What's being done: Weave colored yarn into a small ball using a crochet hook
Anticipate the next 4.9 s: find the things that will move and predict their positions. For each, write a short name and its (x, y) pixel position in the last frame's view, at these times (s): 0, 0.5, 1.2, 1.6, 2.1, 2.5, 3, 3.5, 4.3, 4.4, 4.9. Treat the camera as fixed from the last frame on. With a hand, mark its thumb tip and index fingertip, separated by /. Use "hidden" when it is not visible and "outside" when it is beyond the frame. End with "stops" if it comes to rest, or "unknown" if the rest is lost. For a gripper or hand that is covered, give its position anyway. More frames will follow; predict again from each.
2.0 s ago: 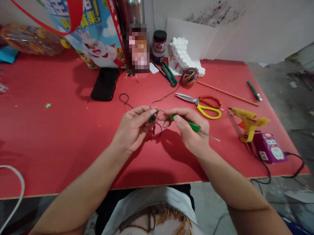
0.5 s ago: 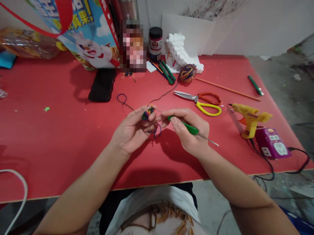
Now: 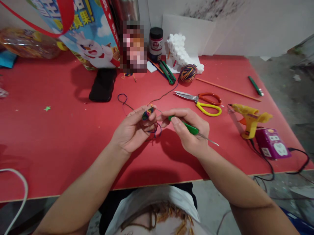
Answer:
green-handled crochet hook: (186, 126) (186, 126) (187, 123) (186, 114) (182, 117) (180, 119) stops
small multicolored crocheted piece: (149, 114) (149, 114) (152, 117) (156, 118) (157, 117) (156, 116) (157, 116) (156, 117) (156, 117) (155, 117) (155, 119)
left hand: (152, 105)/(150, 114) (153, 106)/(153, 112) (156, 107)/(156, 114) (161, 113)/(156, 108) (162, 116)/(156, 107) (165, 123)/(160, 104) (156, 108)/(159, 108) (155, 106)/(156, 111) (160, 113)/(156, 108) (159, 113)/(155, 106) (160, 116)/(155, 101)
right hand: (172, 120)/(163, 115) (173, 121)/(163, 115) (172, 117)/(164, 114) (176, 109)/(170, 109) (172, 112)/(166, 111) (171, 112)/(164, 111) stops

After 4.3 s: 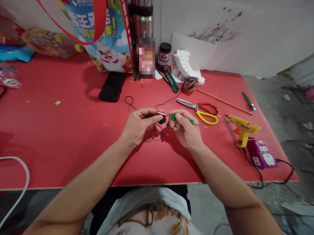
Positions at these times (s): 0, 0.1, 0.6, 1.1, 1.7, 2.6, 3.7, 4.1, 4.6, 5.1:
green-handled crochet hook: (183, 120) (182, 120) (182, 121) (179, 130) (187, 128) (184, 123) (183, 124) (181, 123) (183, 123) (183, 121)
small multicolored crocheted piece: (162, 119) (161, 120) (161, 121) (163, 124) (154, 122) (162, 123) (160, 127) (160, 126) (161, 122) (164, 120)
left hand: (165, 116)/(162, 112) (165, 117)/(162, 110) (165, 119)/(161, 105) (169, 121)/(165, 107) (159, 120)/(163, 105) (167, 122)/(167, 109) (169, 125)/(168, 109) (169, 128)/(167, 105) (168, 125)/(165, 101) (171, 127)/(167, 102)
right hand: (175, 114)/(170, 115) (175, 114)/(170, 114) (175, 115)/(169, 114) (170, 123)/(163, 117) (177, 123)/(169, 121) (179, 118)/(172, 118) (176, 117)/(170, 120) (174, 117)/(169, 120) (177, 115)/(171, 118) (171, 117)/(172, 114)

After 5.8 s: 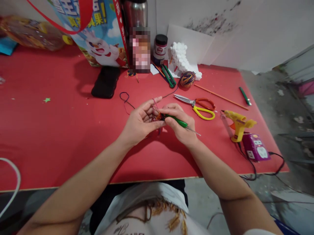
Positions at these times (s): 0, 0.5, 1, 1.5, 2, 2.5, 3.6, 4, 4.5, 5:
green-handled crochet hook: (177, 121) (179, 122) (181, 116) (182, 116) stops
small multicolored crocheted piece: (160, 117) (161, 118) (163, 115) (163, 113) stops
left hand: (169, 127)/(163, 98) (161, 112)/(166, 110) (165, 109)/(158, 118) (166, 111)/(159, 113) (167, 115)/(161, 114) (163, 111)/(159, 112) (162, 112)/(158, 114) (161, 111)/(158, 112) (159, 110)/(161, 111) (160, 116)/(161, 111)
right hand: (165, 120)/(160, 112) (162, 123)/(164, 119) (170, 109)/(168, 113) (169, 109)/(167, 108) (170, 107)/(167, 109) (172, 105)/(168, 109) (170, 108)/(166, 108) (167, 111)/(167, 108) (169, 109)/(166, 108) (169, 109)/(167, 107)

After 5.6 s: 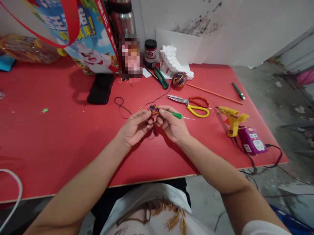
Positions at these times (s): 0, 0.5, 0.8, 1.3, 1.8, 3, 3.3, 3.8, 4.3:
green-handled crochet hook: (174, 114) (173, 114) (174, 115) (171, 117) (172, 117) (167, 117) (167, 119) (163, 115) (162, 121)
small multicolored crocheted piece: (154, 110) (154, 112) (153, 111) (151, 115) (152, 115) (151, 117) (149, 117) (147, 113) (146, 115)
left hand: (154, 112)/(152, 114) (152, 109)/(154, 114) (150, 110)/(152, 113) (150, 109)/(152, 112) (154, 119)/(151, 110) (155, 116)/(151, 107) (152, 116)/(148, 102) (149, 118)/(144, 97) (149, 112)/(145, 98)
right hand: (160, 110)/(159, 108) (159, 111)/(158, 110) (160, 111)/(159, 109) (157, 114)/(155, 110) (159, 114)/(157, 110) (154, 115)/(152, 114) (154, 115)/(148, 114) (151, 112)/(147, 109) (152, 115)/(147, 111)

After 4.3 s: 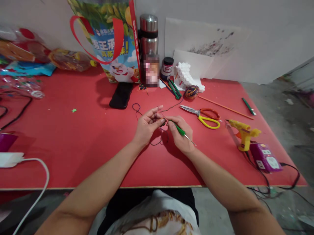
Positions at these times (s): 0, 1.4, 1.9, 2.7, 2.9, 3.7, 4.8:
green-handled crochet hook: (178, 129) (180, 132) (181, 131) (178, 136) (179, 137) (179, 132) (190, 123)
small multicolored crocheted piece: (164, 122) (165, 122) (166, 123) (166, 125) (165, 125) (164, 126) (176, 119)
left hand: (166, 119)/(163, 107) (170, 122)/(165, 107) (168, 120)/(166, 107) (171, 123)/(169, 111) (172, 126)/(171, 111) (170, 133)/(171, 112) (170, 127)/(166, 129)
right hand: (169, 122)/(165, 119) (170, 127)/(166, 120) (171, 127)/(169, 121) (170, 128)/(167, 125) (170, 131)/(166, 127) (169, 129)/(163, 123) (180, 116)/(179, 117)

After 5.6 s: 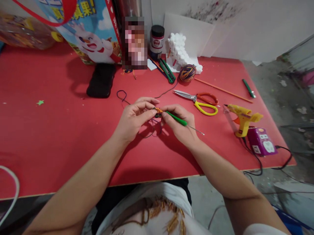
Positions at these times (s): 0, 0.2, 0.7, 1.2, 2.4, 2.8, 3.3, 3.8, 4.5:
green-handled crochet hook: (177, 119) (177, 120) (181, 119) (179, 118) (174, 118) (175, 115) (177, 114) (180, 113) (180, 114)
left hand: (158, 111)/(157, 112) (157, 110)/(156, 114) (160, 114)/(159, 118) (157, 104)/(160, 114) (157, 108)/(158, 112) (155, 102)/(158, 108) (161, 109)/(158, 110) (158, 103)/(156, 113) (159, 113)/(155, 112)

